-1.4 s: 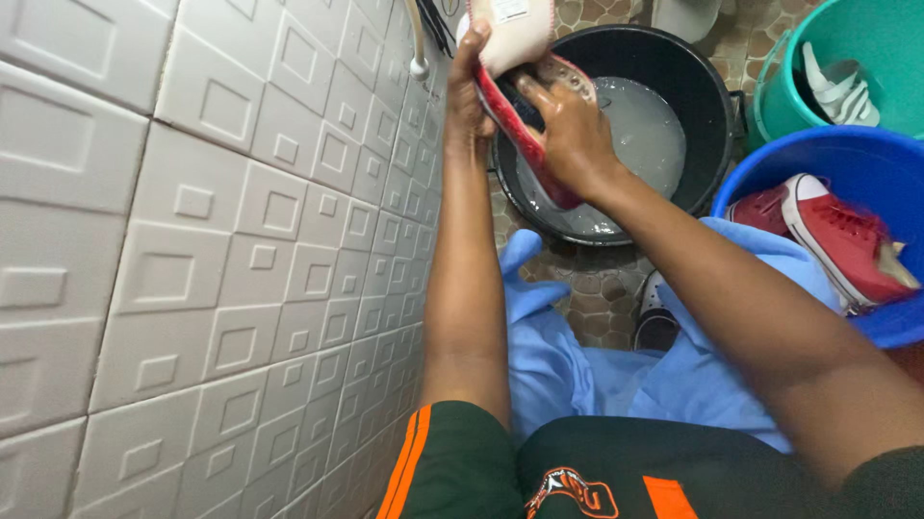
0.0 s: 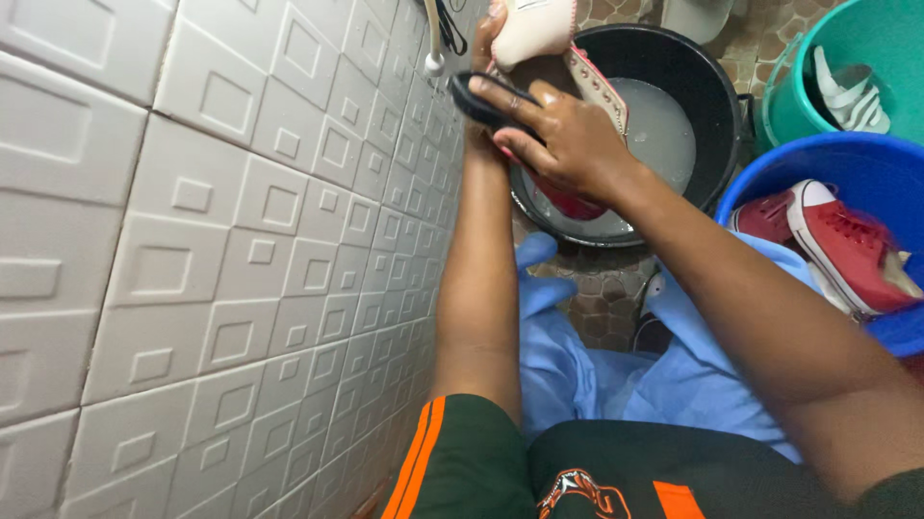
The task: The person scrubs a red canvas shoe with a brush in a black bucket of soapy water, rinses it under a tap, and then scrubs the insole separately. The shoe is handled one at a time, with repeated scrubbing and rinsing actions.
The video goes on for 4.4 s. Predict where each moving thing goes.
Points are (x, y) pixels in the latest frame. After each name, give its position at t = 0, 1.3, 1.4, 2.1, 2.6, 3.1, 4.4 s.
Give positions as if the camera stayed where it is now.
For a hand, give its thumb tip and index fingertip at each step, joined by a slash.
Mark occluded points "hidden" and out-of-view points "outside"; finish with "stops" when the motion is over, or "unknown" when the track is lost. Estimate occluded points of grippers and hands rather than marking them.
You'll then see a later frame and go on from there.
red canvas shoe: (556, 84) (579, 103) (581, 104) (579, 120) (549, 90) (590, 57) (563, 36)
black scrub brush with yellow bristles: (494, 104) (647, 4) (647, 4) (592, 4) (639, 35) (680, 28) (572, 88)
left hand: (496, 18)/(549, 6) (519, 15)/outside (523, 11)/outside (539, 14)/outside (473, 4)/outside (525, 23)/(601, 21) (505, 14)/outside
right hand: (501, 142)/(481, 86) outside outside (586, 35)/outside (613, 91)/(627, 42) (647, 35)/outside (545, 85)/(538, 86)

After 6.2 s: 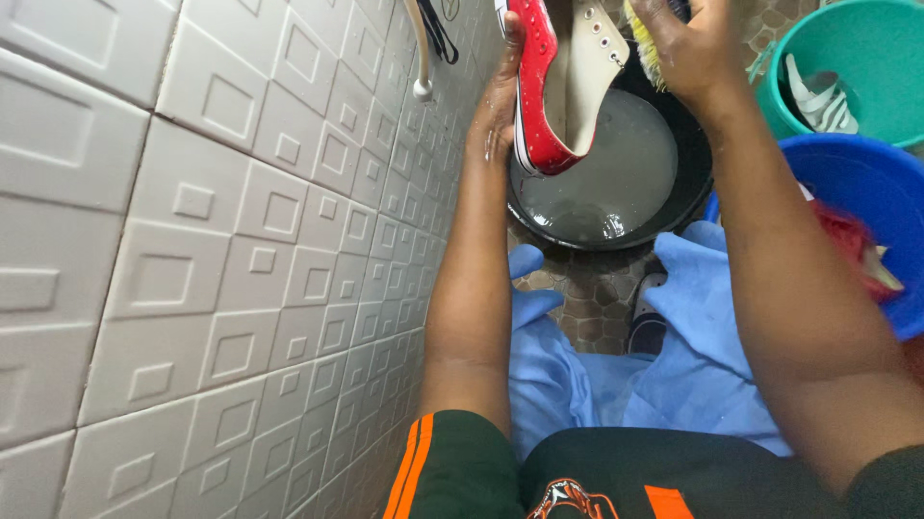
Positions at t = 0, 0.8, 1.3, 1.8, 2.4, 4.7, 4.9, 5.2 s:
red canvas shoe: (560, 72) (538, 64) (537, 77) (534, 88) (518, 82) hidden hidden (658, 45)
black scrub brush with yellow bristles: (653, 32) (553, 160) (581, 142) (563, 131) (575, 75) hidden hidden hidden
left hand: (505, 28)/(571, 33) (504, 40)/(463, 3) (522, 32)/outside (538, 36)/(490, 29) (501, 37)/(521, 39) (427, 26)/outside (453, 19)/outside (592, 68)/(539, 93)
right hand: outside (542, 127)/(534, 136) (556, 107)/(552, 131) (577, 153)/(553, 145) (590, 103)/(550, 80) unknown

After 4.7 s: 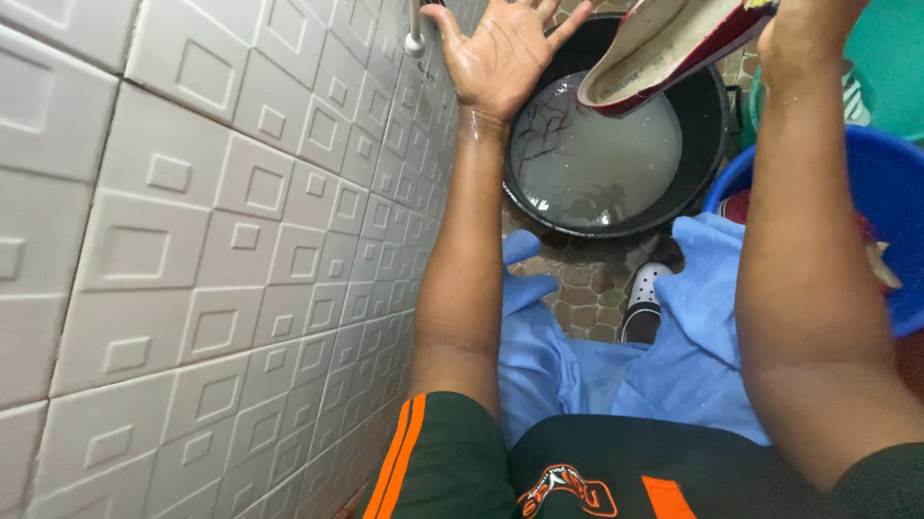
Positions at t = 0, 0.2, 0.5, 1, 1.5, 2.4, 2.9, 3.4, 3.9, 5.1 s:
red canvas shoe: hidden hidden (656, 25) outside outside (540, 44) (547, 61) (556, 57) (539, 54) (567, 61)
black scrub brush with yellow bristles: hidden hidden hidden outside (694, 7) outside (562, 54) (567, 78) (570, 99) (523, 59)
left hand: (414, 2)/outside outside (587, 49)/(534, 75) (517, 46)/outside (441, 22)/outside outside outside outside (458, 9)/outside (503, 24)/(534, 27)

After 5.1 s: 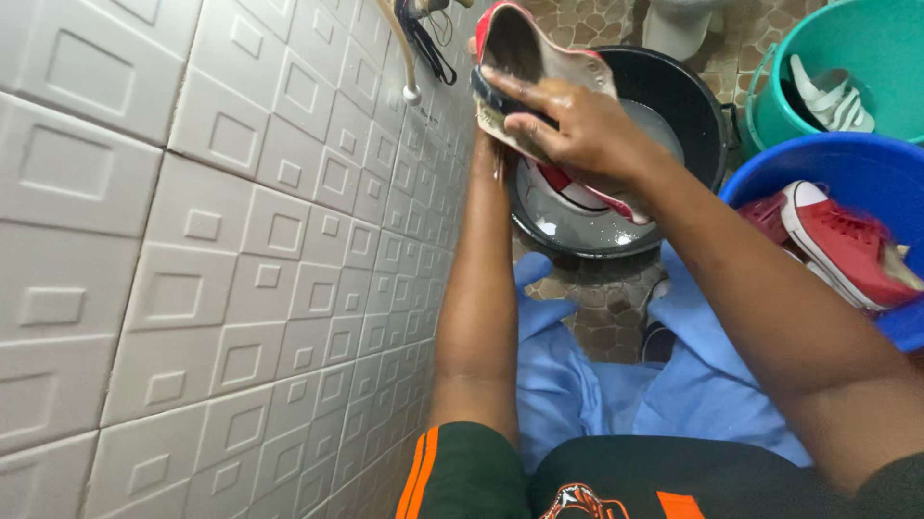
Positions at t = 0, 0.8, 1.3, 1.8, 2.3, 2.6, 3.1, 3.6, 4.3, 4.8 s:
red canvas shoe: (556, 94) (542, 100) (531, 112) (497, 81) (481, 79) (487, 90) (521, 96) (579, 55) (550, 57) (591, 41)
black scrub brush with yellow bristles: (508, 101) (616, 45) (595, 38) (585, 63) (597, 66) (573, 48) (581, 49) (641, 61) (623, 25) (645, 54)
left hand: (493, 65)/(522, 65) (466, 47)/(490, 41) (459, 49)/(511, 31) (429, 53)/(407, 10) (383, 54)/(405, 48) (411, 43)/(411, 43) (474, 37)/(471, 36) (516, 39)/(505, 70) (567, 90)/(602, 105) (581, 72)/(612, 69)
right hand: (510, 119)/(490, 61) (608, 21)/outside (572, 49)/outside (557, 116)/(582, 12) (579, 104)/(601, 11) (565, 96)/(588, 8) (555, 92)/(572, 18) (620, 32)/outside (610, 46)/outside (657, 0)/outside

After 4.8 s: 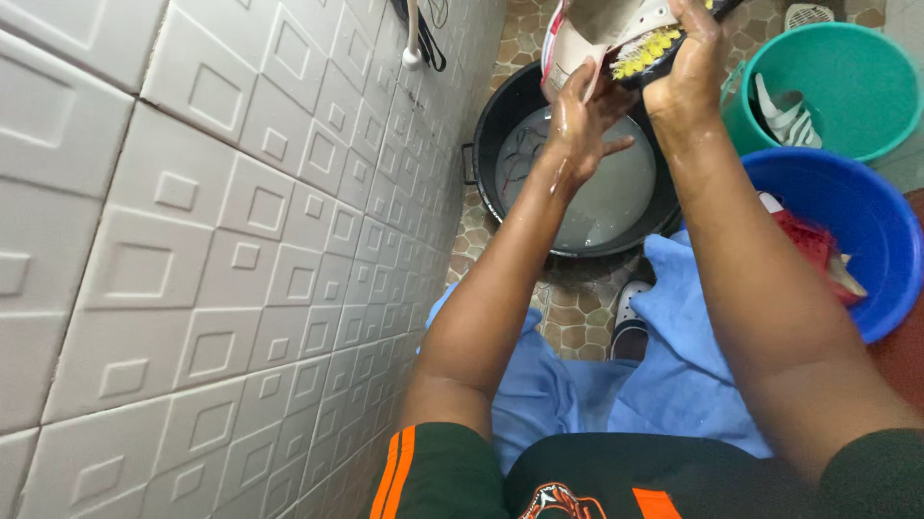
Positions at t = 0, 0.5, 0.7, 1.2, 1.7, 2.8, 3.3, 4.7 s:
red canvas shoe: (603, 32) (563, 26) (551, 18) (568, 38) (545, 36) (506, 53) (507, 52) (514, 51)
black scrub brush with yellow bristles: (657, 50) (643, 56) (646, 62) (626, 64) (628, 72) (548, 49) (546, 58) (566, 43)
left hand: (590, 63)/(621, 64) (560, 46)/(581, 51) (559, 44)/(570, 56) (567, 56)/(595, 48) (545, 47)/(562, 65) (520, 47)/(545, 59) (519, 67)/(539, 72) (527, 64)/(549, 71)
right hand: outside (623, 29)/(646, 6) (637, 19)/(640, 24) (615, 30)/(625, 18) (609, 44)/(610, 39) (558, 63)/(557, 12) (557, 69)/(562, 15) (572, 47)/outside

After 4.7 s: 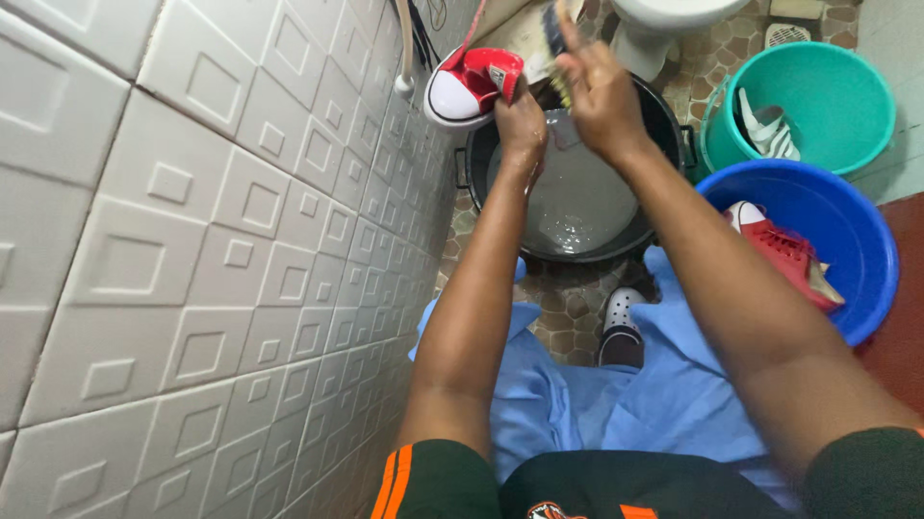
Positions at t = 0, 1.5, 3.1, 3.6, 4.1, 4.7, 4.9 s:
red canvas shoe: (505, 58) (530, 36) (608, 52) (603, 66) (586, 73) (538, 59) (544, 41)
black scrub brush with yellow bristles: (557, 50) (654, 54) hidden hidden (659, 86) (613, 92) (619, 81)
left hand: (518, 71)/(540, 78) (531, 58)/(560, 66) (542, 81)/(553, 104) (535, 67)/(536, 72) (511, 49)/(521, 46) (593, 53)/(596, 41) (610, 53)/(597, 33)
right hand: (564, 55)/(573, 0) (647, 0)/outside unknown

